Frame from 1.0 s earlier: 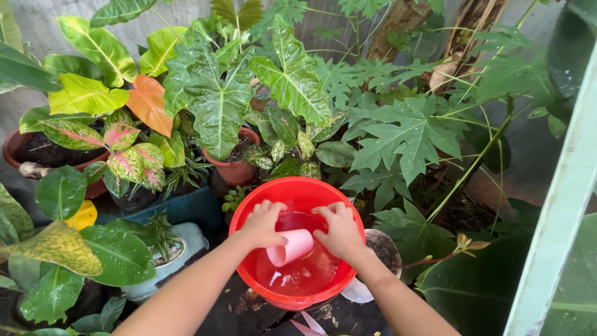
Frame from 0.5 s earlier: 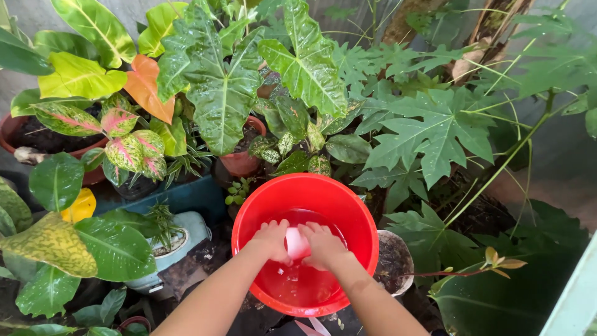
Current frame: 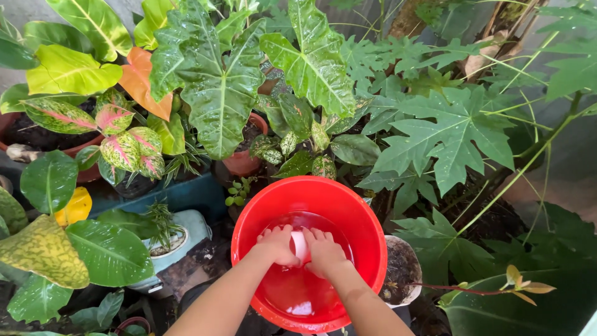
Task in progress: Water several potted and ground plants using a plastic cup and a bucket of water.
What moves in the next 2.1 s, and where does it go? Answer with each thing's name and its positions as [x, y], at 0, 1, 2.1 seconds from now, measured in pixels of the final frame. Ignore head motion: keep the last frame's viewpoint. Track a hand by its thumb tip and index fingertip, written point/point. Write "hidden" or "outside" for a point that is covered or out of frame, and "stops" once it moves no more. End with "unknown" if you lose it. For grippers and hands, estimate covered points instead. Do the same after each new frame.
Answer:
pink plastic cup: [299, 247] [300, 226] [307, 233]
left hand: [298, 268]/[289, 230] [300, 249]/[297, 206] [326, 243]/[290, 178]
right hand: [309, 269]/[306, 229] [297, 259]/[309, 217] [298, 262]/[317, 209]

